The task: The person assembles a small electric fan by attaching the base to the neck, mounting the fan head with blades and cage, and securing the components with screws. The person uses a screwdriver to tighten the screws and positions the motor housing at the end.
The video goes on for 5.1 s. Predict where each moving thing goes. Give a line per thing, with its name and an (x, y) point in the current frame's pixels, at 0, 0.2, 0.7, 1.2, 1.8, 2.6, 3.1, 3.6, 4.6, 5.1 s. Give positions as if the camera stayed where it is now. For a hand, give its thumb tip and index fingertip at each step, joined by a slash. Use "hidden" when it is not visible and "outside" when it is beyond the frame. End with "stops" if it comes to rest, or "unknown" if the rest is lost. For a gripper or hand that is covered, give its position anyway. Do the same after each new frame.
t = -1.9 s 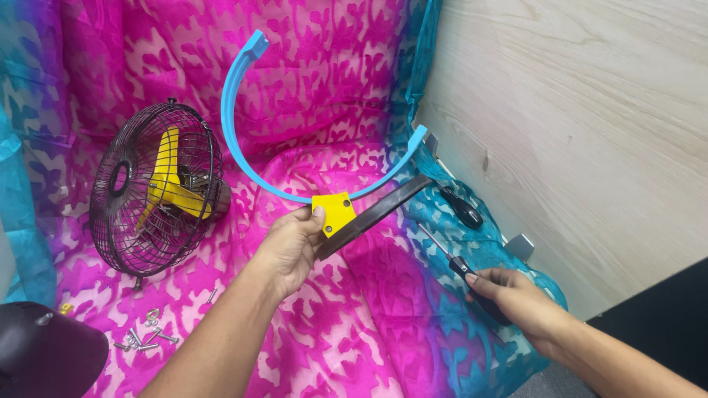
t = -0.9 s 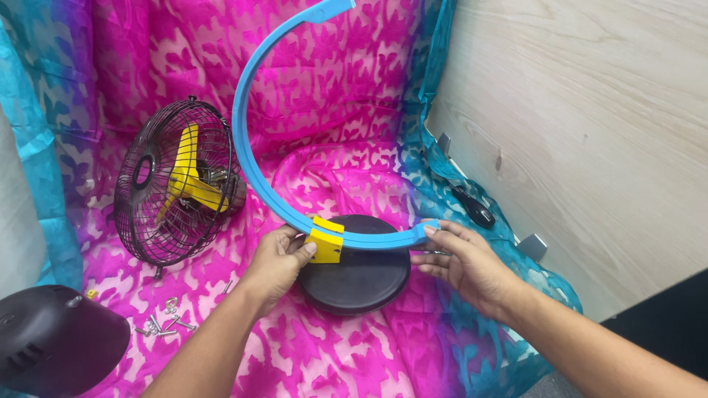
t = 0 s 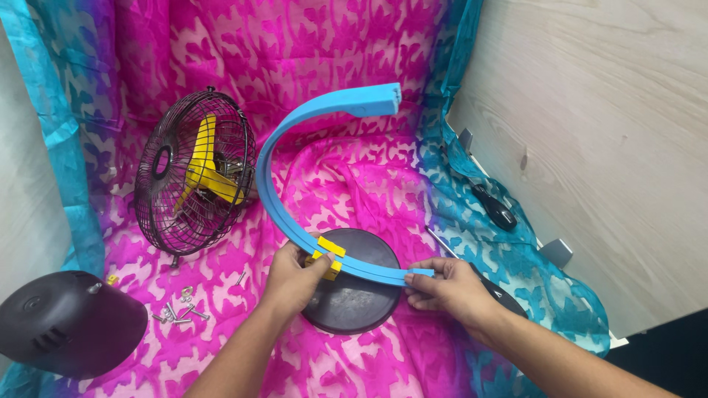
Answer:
fan stand with black base and curved blue arm: (330, 256) (328, 255) (318, 249) (318, 193) (296, 195) (289, 195) (310, 229) stops
fan head with black cage and yellow blades: (196, 174) (196, 174) (196, 174) (196, 174) (196, 174) (196, 174) (196, 174) (196, 174) (215, 169) (221, 149)
left hand: (329, 255)/(323, 238) (328, 255)/(316, 235) (316, 242)/(309, 229) (307, 234)/(296, 212) (313, 243)/(304, 205) (301, 249)/(281, 209) (253, 250)/(252, 233) (136, 220)/(126, 214) (133, 178)/(120, 204) (45, 147)/(113, 163)
right hand: (408, 277)/(405, 278) (405, 279)/(403, 281) (399, 268)/(390, 272) (385, 237)/(377, 239) (332, 252)/(321, 244) (312, 264)/(312, 260) (311, 231)/(315, 218) (212, 200)/(250, 180) (193, 187)/(199, 176) (242, 168)/(232, 155)

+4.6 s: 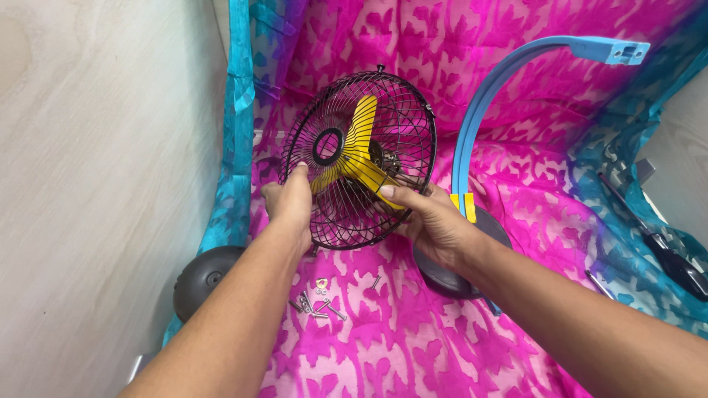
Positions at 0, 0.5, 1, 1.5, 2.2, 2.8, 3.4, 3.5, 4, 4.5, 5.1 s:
fan head with black cage and yellow blades: (358, 159) (390, 146) (483, 137) (658, 182) (581, 208) (552, 180) (536, 187) (535, 188) (527, 192) (526, 190) (538, 188)
left hand: (303, 164)/(277, 185) (257, 127)/(294, 147) (313, 166)/(343, 145) (523, 280)/(494, 204) (428, 246)/(466, 231) (410, 199)/(445, 195) (407, 196)/(440, 197) (406, 194)/(436, 195) (396, 193)/(428, 196) (399, 196)/(443, 200) (483, 210)/(475, 215)
right hand: (386, 192)/(380, 176) (494, 193)/(448, 165) outside/(612, 131) outside outside/(703, 197) outside/(657, 170) outside/(633, 176) outside/(634, 179) outside/(624, 188) outside/(619, 183) outside/(646, 170)

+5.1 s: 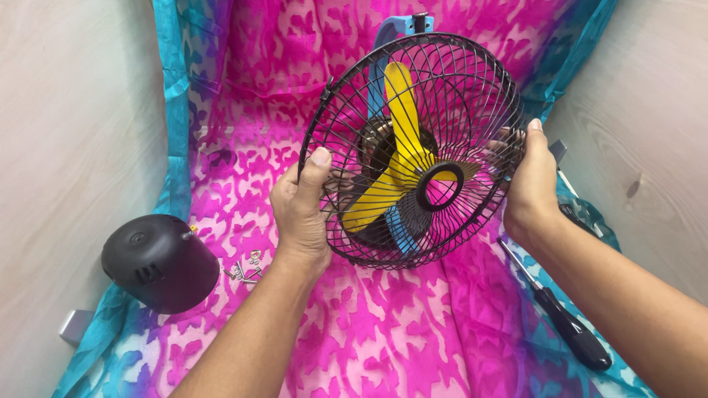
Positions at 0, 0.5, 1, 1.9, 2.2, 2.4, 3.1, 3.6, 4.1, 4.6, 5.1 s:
fan head with black cage and yellow blades: (413, 151) (393, 154) (412, 124) (370, 132) (385, 118) (385, 101) (394, 141) (391, 142) (389, 142) (394, 143) (401, 140)
small yellow plastic clip: (194, 228) (194, 228) hidden hidden (199, 134) (205, 82) outside hidden hidden hidden (409, 12)
left hand: (320, 153)/(334, 165) (322, 154)/(331, 167) (374, 172)/(357, 167) (401, 205)/(375, 185) (384, 184)/(356, 165) (358, 161)/(336, 150) (351, 157)/(330, 155) (352, 158)/(333, 156) stops
right hand: (539, 122)/(502, 133) (396, 143)/(404, 120) (193, 194)/(188, 189) (208, 212)/(215, 204) (198, 137)/(209, 129) (197, 87)/(196, 74) outside/(431, 0) outside outside/(422, 2) outside/(423, 3) outside

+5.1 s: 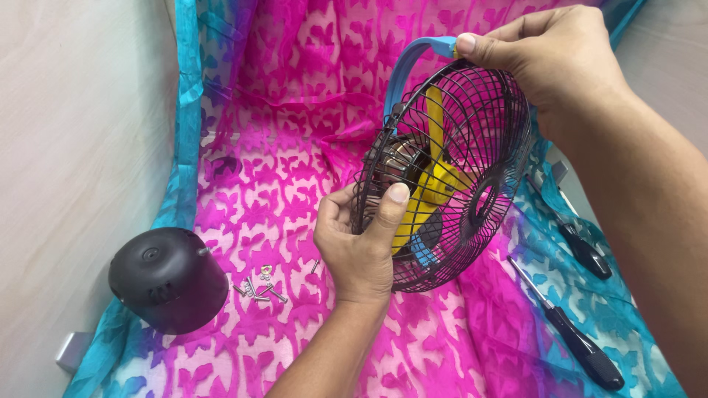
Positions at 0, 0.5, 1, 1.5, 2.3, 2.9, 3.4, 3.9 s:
small yellow plastic clip: (456, 52) (454, 52) (461, 51) (468, 51) (491, 43) (475, 47) (463, 51) (451, 53)
right hand: (460, 40)/(469, 37) (460, 51)/(440, 46) (474, 47)/(476, 37) (480, 40)/(487, 47) (491, 24)/(489, 36) (462, 52)/(473, 45) (468, 55)/(472, 43) (461, 49)/(455, 31)

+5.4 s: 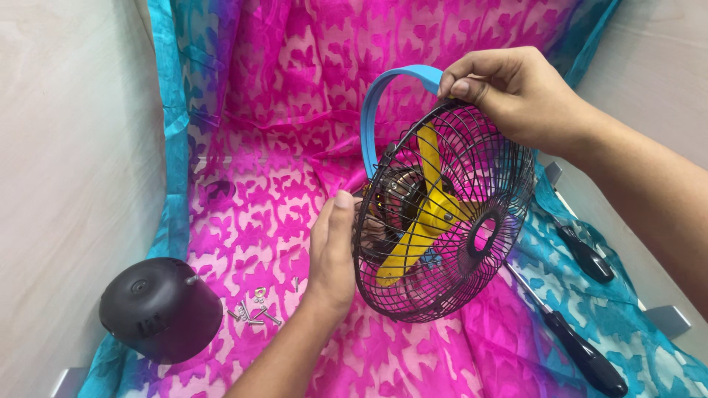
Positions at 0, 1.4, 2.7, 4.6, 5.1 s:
fan stand with black base and curved blue arm: (371, 166) (372, 188) (367, 204) hidden hidden
fan head with black cage and yellow blades: (442, 210) (443, 223) (445, 228) hidden hidden
left hand: (345, 199)/(371, 208) (467, 137)/(430, 96) (467, 111)/(420, 109) unknown
right hand: (454, 86)/(441, 94) (469, 105)/(476, 108) (479, 106)/(466, 107) (292, 299)/(288, 291) (287, 302)/(291, 297)

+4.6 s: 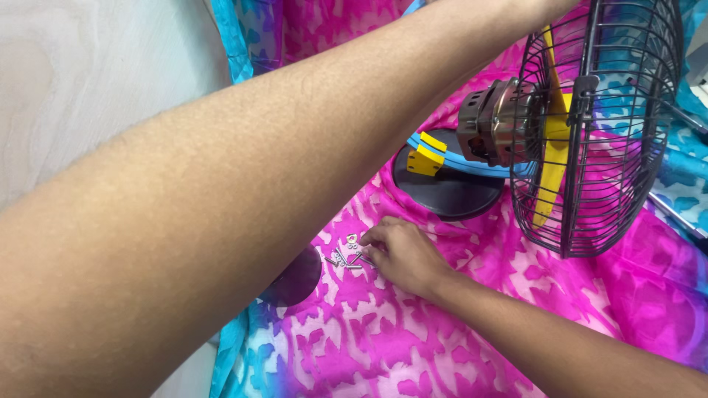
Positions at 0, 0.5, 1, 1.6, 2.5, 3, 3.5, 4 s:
fan stand with black base and curved blue arm: hidden hidden (415, 150) (441, 150) stops
fan head with black cage and yellow blades: hidden hidden (550, 111) (577, 119) (582, 128) (588, 124) (594, 122) (588, 121)
right hand: (369, 252)/(363, 244) (364, 255)/(367, 249) (442, 278)/(431, 268) outside outside outside outside outside

